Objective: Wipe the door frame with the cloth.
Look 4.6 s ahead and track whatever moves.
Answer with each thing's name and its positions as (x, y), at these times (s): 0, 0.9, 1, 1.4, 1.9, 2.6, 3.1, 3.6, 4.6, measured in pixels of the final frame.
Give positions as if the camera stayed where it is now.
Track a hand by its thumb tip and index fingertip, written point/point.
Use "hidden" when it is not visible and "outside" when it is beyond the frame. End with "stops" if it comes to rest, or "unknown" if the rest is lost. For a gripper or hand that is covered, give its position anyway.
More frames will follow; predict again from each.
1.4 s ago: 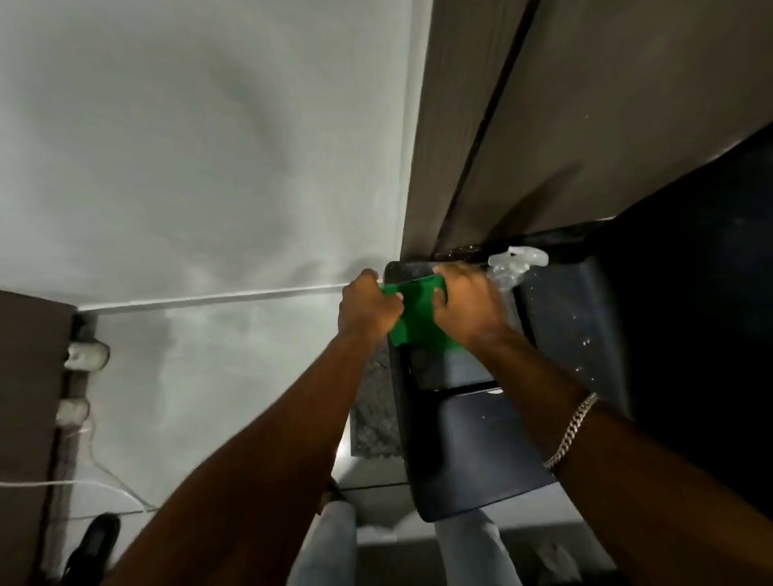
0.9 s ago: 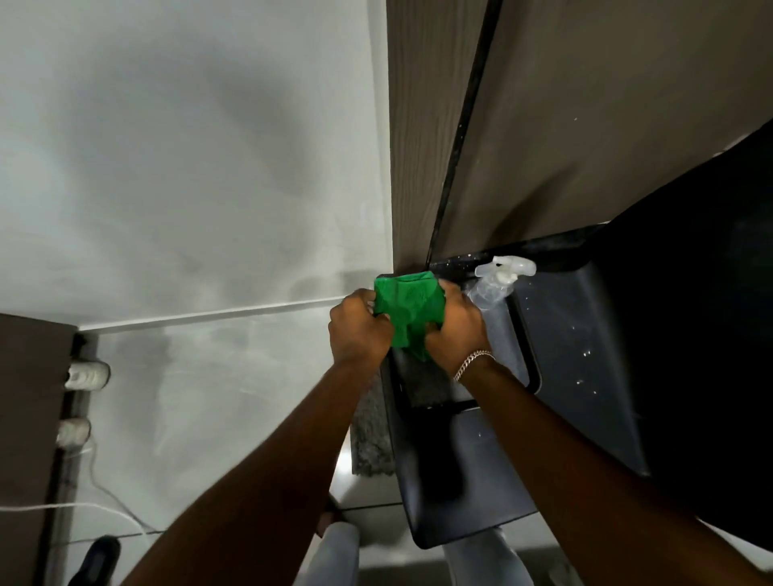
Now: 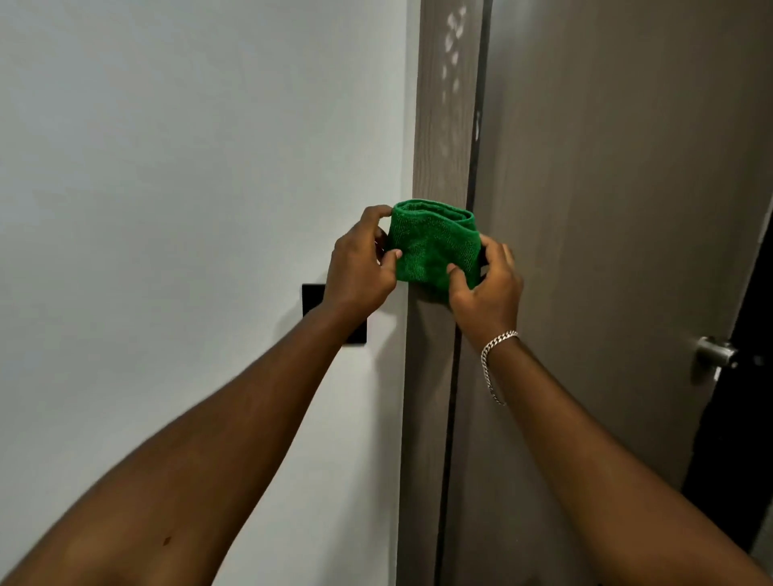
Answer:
folded green cloth: (435, 245) (442, 172) (438, 189) (445, 170) (438, 159) (449, 137) (439, 119) (449, 86) (451, 47)
left hand: (399, 252)/(393, 214) (387, 108)/(351, 36) (386, 107)/(350, 36) (387, 102)/(350, 29) (385, 53)/outside (384, 54)/outside (384, 37)/outside (385, 25)/outside (385, 25)/outside
right hand: (455, 267)/(470, 239) (409, 179)/(443, 137) (404, 196)/(431, 148) (417, 172)/(452, 128) (403, 165)/(444, 115) (412, 142)/(455, 90) (398, 129)/(441, 74) (417, 88)/(464, 34) (412, 44)/outside

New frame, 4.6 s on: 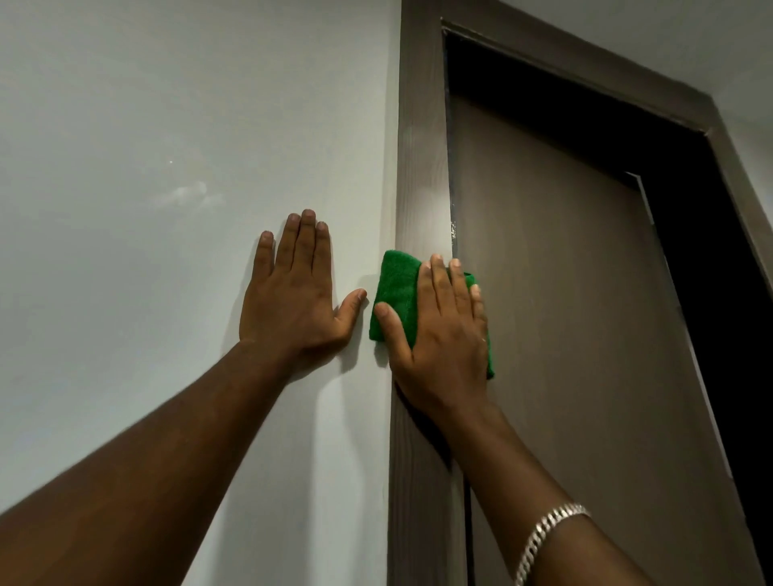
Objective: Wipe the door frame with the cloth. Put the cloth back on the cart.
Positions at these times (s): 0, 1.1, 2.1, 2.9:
folded green cloth: (431, 312) (431, 355) outside hidden
left hand: (359, 285)/(315, 218) (345, 300)/(319, 241) outside unknown
right hand: (391, 306)/(434, 261) (393, 362)/(428, 309) outside unknown

